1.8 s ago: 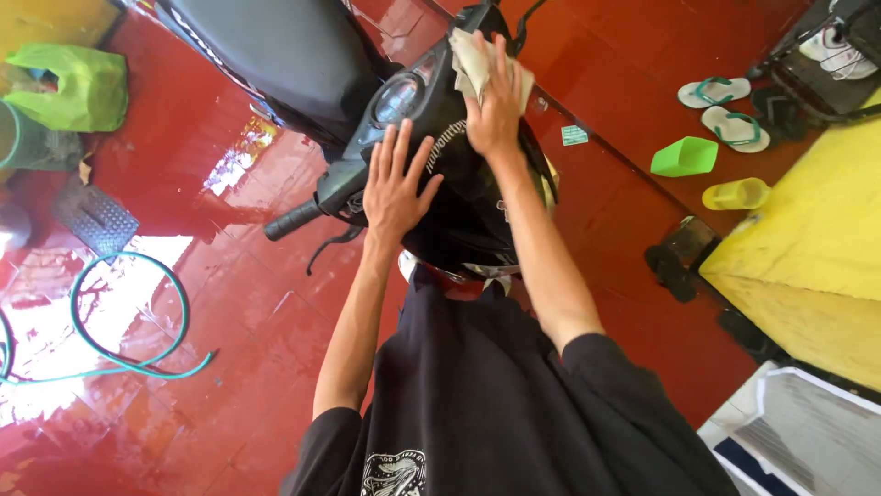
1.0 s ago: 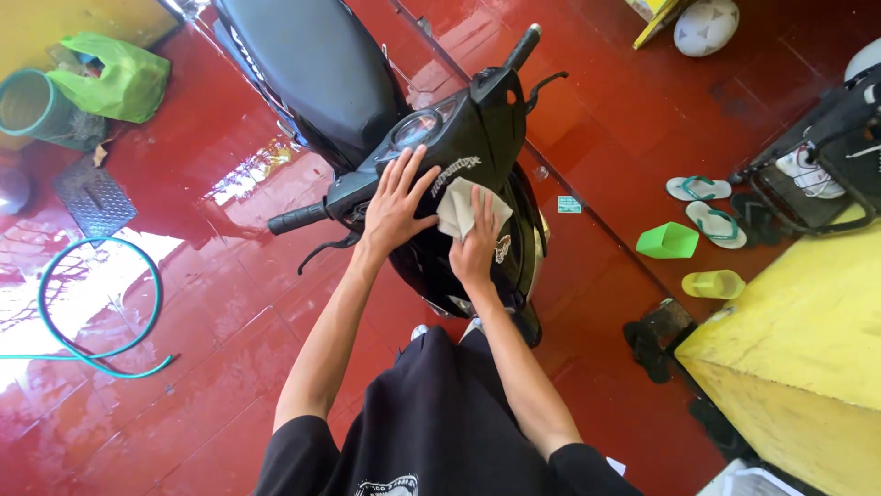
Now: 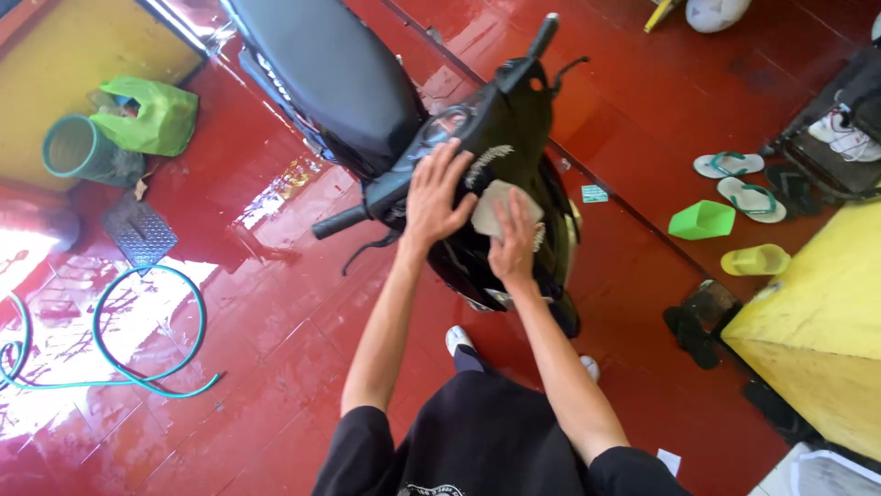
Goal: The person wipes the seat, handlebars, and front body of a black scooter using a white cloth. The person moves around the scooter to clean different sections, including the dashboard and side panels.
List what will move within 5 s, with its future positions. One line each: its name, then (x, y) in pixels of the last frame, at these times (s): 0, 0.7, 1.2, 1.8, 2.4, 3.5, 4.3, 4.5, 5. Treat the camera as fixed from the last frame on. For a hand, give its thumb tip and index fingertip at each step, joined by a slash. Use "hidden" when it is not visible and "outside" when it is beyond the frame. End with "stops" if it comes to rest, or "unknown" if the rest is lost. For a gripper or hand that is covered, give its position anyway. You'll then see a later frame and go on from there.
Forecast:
white cloth: (504, 211) (692, 322) (674, 204) (561, 78) (550, 68) (520, 46) outside (523, 32) (537, 23)
left hand: (476, 196)/(470, 153) (517, 157)/(469, 130) (517, 157)/(468, 129) (517, 158)/(463, 128) (515, 142)/(464, 128) (536, 26)/(516, 41) (546, 25)/(528, 41) (543, 29)/(528, 42) (530, 27)/(515, 45)
right hand: (499, 234)/(493, 198) (711, 313)/(695, 303) (683, 203)/(672, 193) (558, 99)/(551, 76) (555, 74)/(559, 69) (529, 49)/(538, 44) (544, 6)/(543, 6) (527, 32)/(539, 36) (538, 21)/(537, 29)

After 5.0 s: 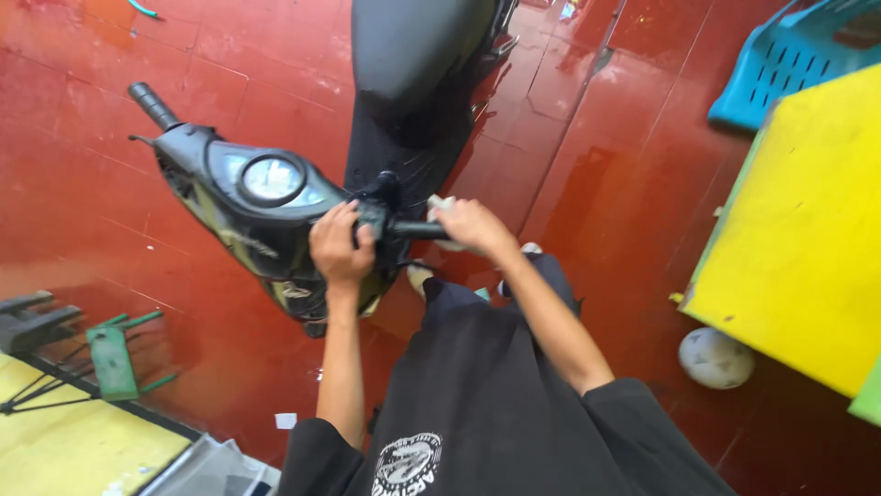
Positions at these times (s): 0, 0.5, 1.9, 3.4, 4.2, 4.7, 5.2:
white cloth: (443, 218) (484, 207) outside outside outside (506, 26) outside
left hand: (369, 226)/(360, 214) (379, 218)/(368, 211) outside outside outside outside outside
right hand: (439, 219)/(443, 220) (474, 198)/(487, 213) outside outside outside (500, 22)/(492, 35) outside

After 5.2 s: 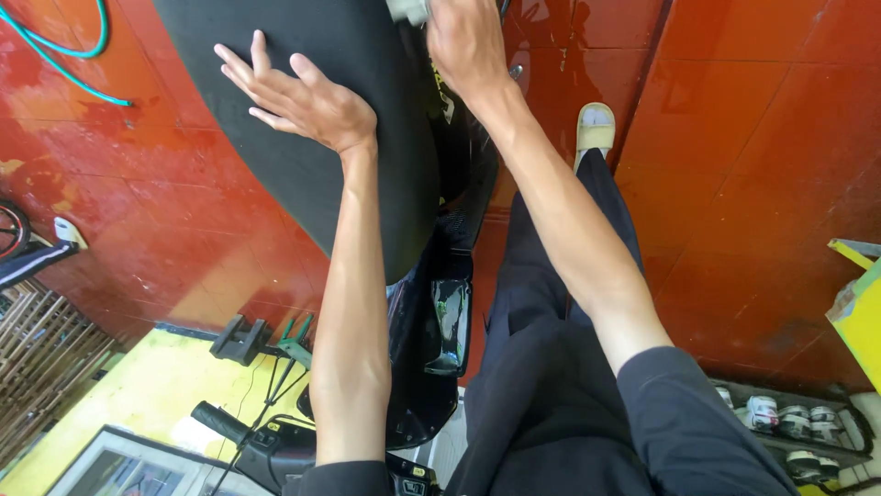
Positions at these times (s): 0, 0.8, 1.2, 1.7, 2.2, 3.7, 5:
white cloth: (410, 10) (461, 199) (480, 140) (478, 174) outside outside (277, 92)
left hand: (298, 64)/(260, 31) (283, 62)/(251, 33) (284, 58)/(253, 26) (292, 69)/(256, 40) (281, 60)/(249, 38) outside (434, 155)/(382, 171)
right hand: (439, 19)/(436, 21) (447, 214)/(450, 200) (463, 171)/(462, 156) (484, 172)/(480, 168) outside outside (307, 74)/(281, 133)

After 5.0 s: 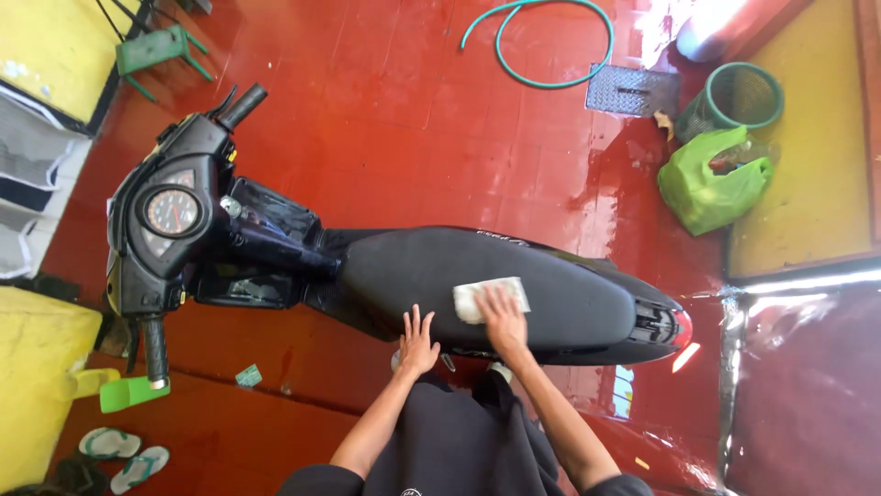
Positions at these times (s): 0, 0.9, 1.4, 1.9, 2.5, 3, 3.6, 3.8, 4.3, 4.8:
white cloth: (490, 299) (426, 298) (402, 289) (388, 273) (368, 250) (432, 248) (402, 251) (367, 252) (452, 293) (452, 304)
left hand: (438, 346)/(432, 313) (416, 301)/(407, 292) (385, 279)/(385, 264) (418, 276)/(387, 256) (395, 236)/(367, 233) (457, 256)/(446, 233) (423, 265)/(421, 234) (392, 262)/(385, 235) (473, 311)/(461, 273) (423, 317)/(401, 280)
right hand: (493, 314)/(474, 293) (409, 313)/(409, 294) (456, 311)/(463, 277) (498, 296)/(504, 270) (497, 293)/(503, 268) (501, 292)/(508, 267) (500, 295)/(505, 272) (500, 295)/(504, 271) (492, 295)/(497, 280) (455, 296)/(469, 280)

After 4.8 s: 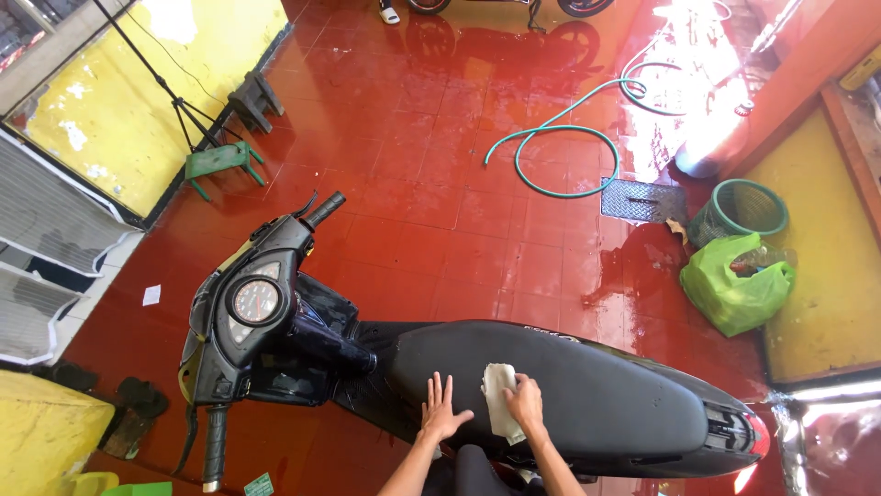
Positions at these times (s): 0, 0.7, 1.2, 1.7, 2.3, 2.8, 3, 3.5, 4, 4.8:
white cloth: (502, 400) (594, 408) (585, 408) (521, 409) (524, 410) (523, 407) (523, 412) (518, 412) (493, 392) (406, 358)
left hand: (472, 413)/(448, 374) (470, 425)/(442, 374) (466, 419)/(445, 377) (466, 418)/(446, 378) (466, 419)/(445, 377) (510, 397)/(501, 392) (514, 406)/(505, 387) (507, 395)/(500, 383) (489, 375)/(490, 370) (417, 364)/(411, 341)
right hand: (506, 391)/(519, 374) (601, 400)/(623, 383) (562, 389)/(586, 373) (494, 405)/(500, 378) (507, 417)/(501, 388) (517, 407)/(529, 384) (528, 406)/(538, 396) (522, 407)/(523, 399) (488, 402)/(490, 386) (547, 408)/(558, 384)

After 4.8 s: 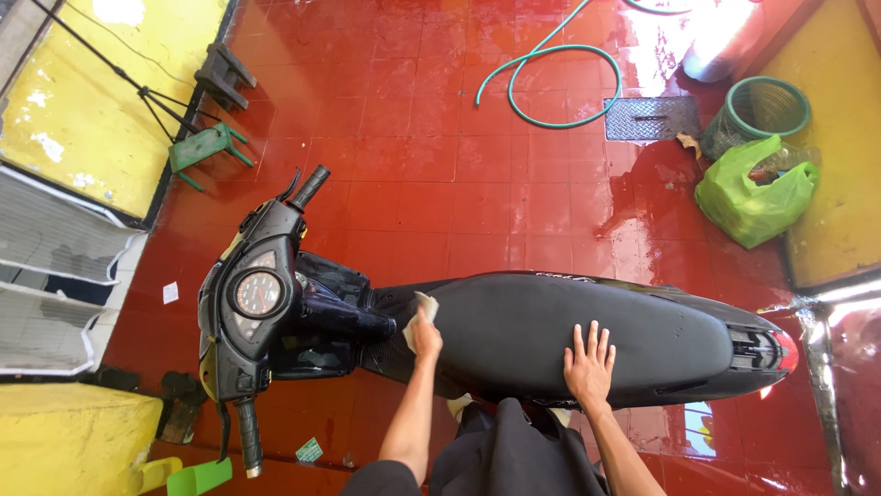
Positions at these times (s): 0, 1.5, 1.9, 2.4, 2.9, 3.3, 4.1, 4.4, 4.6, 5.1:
white cloth: (421, 320) (555, 364) (540, 359) (528, 362) (522, 346) (513, 351) (658, 337) (582, 331) (576, 330) (542, 336)
left hand: (433, 324)/(423, 302) (551, 353)/(549, 334) (544, 348)/(543, 338) (533, 370)/(530, 349) (503, 336)/(498, 324) (500, 325)/(494, 316) (499, 369)/(491, 332) (498, 369)/(490, 333) (498, 369)/(490, 333) (499, 355)/(491, 325)
right hand: (567, 350)/(576, 325) (577, 331)/(566, 327) (543, 340)/(549, 327) (534, 346)/(541, 336) (540, 339)/(542, 328) (516, 345)/(525, 343) (635, 352)/(641, 322) (568, 354)/(569, 323) (561, 355)/(559, 323) (523, 350)/(529, 328)

